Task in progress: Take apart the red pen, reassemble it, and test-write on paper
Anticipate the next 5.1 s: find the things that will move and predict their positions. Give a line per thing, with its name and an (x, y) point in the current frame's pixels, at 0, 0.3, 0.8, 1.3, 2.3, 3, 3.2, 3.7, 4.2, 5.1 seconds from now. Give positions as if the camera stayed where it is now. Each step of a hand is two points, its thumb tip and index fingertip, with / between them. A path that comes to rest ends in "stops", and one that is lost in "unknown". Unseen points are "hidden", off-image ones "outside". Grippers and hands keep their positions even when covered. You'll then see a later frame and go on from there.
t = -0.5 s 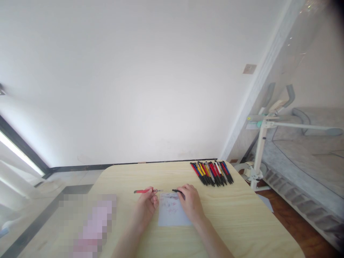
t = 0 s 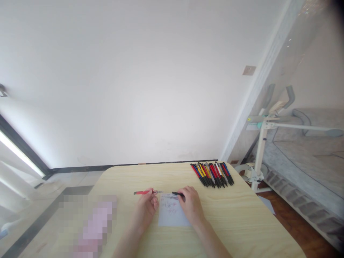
red pen barrel: (141, 193) (141, 193) (141, 193) (146, 193) (150, 194) (149, 194) (149, 194) (148, 194) (144, 193) (143, 193)
thin ink refill: (156, 192) (157, 192) (156, 192) (162, 195) (167, 199) (166, 199) (167, 199) (166, 199) (164, 196) (163, 195)
left hand: (153, 193)/(152, 191) (153, 192)/(152, 190) (154, 193)/(152, 190) (158, 195)/(157, 193) (163, 197)/(161, 195) (162, 196)/(160, 195) (162, 196)/(160, 195) (161, 196)/(159, 194) (158, 193)/(156, 192) (157, 193)/(155, 192)
right hand: (181, 196)/(177, 195) (180, 196)/(177, 195) (179, 199)/(177, 198) (172, 204)/(173, 196) (171, 205)/(171, 201) (173, 203)/(172, 202) (173, 202)/(172, 201) (173, 202)/(172, 202) (174, 199)/(174, 200) (178, 192)/(181, 194)

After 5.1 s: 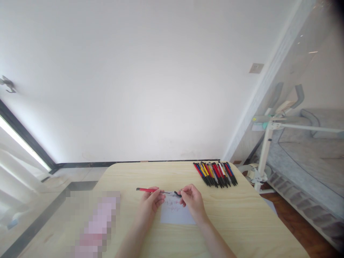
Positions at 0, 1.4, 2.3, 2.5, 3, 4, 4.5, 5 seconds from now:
red pen barrel: (147, 190) (148, 190) (148, 190) (150, 191) (152, 191) (149, 188) (157, 189) (169, 200)
left hand: (160, 190)/(158, 189) (160, 191)/(158, 190) (161, 191)/(159, 190) (163, 192)/(161, 191) (164, 192)/(164, 191) (161, 190)/(161, 192) (165, 193)/(164, 193) (174, 202)/(174, 203)
right hand: (182, 190)/(184, 192) (180, 192)/(182, 192) (178, 198)/(178, 195) (175, 202)/(175, 197) (177, 199)/(175, 198) (181, 200)/(178, 201) (181, 200)/(178, 201) (181, 196)/(181, 187)

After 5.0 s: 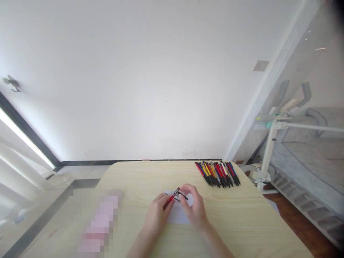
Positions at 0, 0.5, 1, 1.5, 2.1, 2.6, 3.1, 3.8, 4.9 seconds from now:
red pen barrel: (171, 199) (176, 200) (184, 193) (178, 201) (176, 210) (165, 196) (164, 195) (163, 193) (157, 190)
left hand: (176, 201)/(176, 202) (179, 207)/(180, 207) (174, 207)/(178, 206) (178, 206)/(180, 201) (176, 204)/(177, 192) (166, 195)/(163, 185) (166, 196)/(164, 186) (161, 190)/(157, 182) (155, 188)/(154, 185)
right hand: (182, 196)/(183, 187) (181, 191)/(184, 187) (190, 185)/(193, 183) (179, 193)/(182, 190) (177, 197)/(177, 194) (184, 190)/(183, 190) (183, 194)/(180, 194) (181, 217)/(174, 215) (182, 214)/(178, 216)

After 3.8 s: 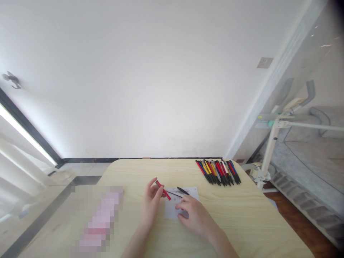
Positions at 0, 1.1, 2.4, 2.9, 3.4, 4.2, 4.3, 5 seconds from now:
red pen barrel: (163, 190) (158, 187) (169, 190) (171, 192) (160, 185) (170, 191) stops
left hand: (162, 187)/(158, 179) (155, 186)/(155, 182) (164, 189)/(159, 187) (166, 191)/(161, 188) (156, 186)/(153, 184) (166, 189)/(161, 184) stops
right hand: (182, 214)/(175, 212) (183, 211)/(179, 213) (186, 190)/(184, 188) (183, 193)/(183, 191) (187, 192)/(187, 191) (179, 199)/(180, 198) stops

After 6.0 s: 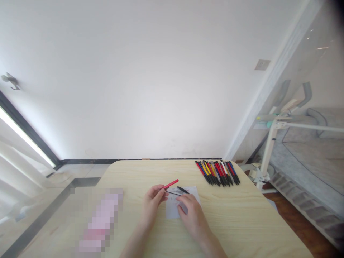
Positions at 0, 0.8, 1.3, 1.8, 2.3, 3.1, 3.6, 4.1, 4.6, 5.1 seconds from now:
red pen barrel: (170, 185) (178, 197) (177, 195) (177, 194) (167, 183) (171, 188) (178, 196) (173, 192) (173, 193) (175, 195)
left hand: (164, 190)/(164, 187) (176, 199)/(175, 196) (173, 195)/(173, 193) (171, 194)/(171, 190) (159, 188)/(158, 184) (161, 189)/(161, 184) (171, 193)/(172, 189) (165, 189)/(165, 186) (166, 190)/(167, 187) (168, 191)/(170, 191)
right hand: (181, 205)/(176, 201) (187, 192)/(184, 195) (186, 194)/(185, 194) (187, 193)/(185, 194) (182, 201)/(178, 200) (184, 196)/(183, 197) (185, 193)/(185, 193) (185, 195)/(185, 194) (184, 196)/(183, 195) (185, 197)/(185, 197)

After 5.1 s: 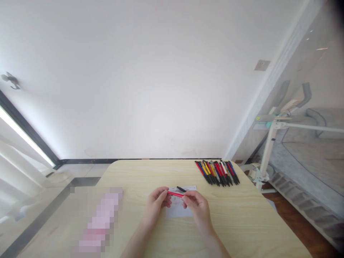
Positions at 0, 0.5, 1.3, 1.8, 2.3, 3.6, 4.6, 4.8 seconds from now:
red pen barrel: (175, 194) (180, 195) (151, 180) (151, 183) (152, 184) (142, 189) (167, 197) (168, 199)
thin ink refill: (173, 194) (173, 194) (173, 194) (173, 194) (174, 200) (164, 190) (180, 189) (189, 190)
left hand: (168, 191)/(169, 190) (178, 202)/(182, 208) (155, 186)/(155, 183) (150, 185)/(154, 186) (151, 185)/(155, 188) (155, 186)/(157, 186) (172, 196)/(170, 202) (173, 199)/(170, 207)
right hand: (185, 196)/(184, 196) (192, 194)/(189, 193) (183, 195)/(179, 195) (185, 196)/(182, 199) (185, 202)/(184, 201) (193, 194)/(188, 187) (184, 189)/(180, 189) (195, 186)/(193, 187)

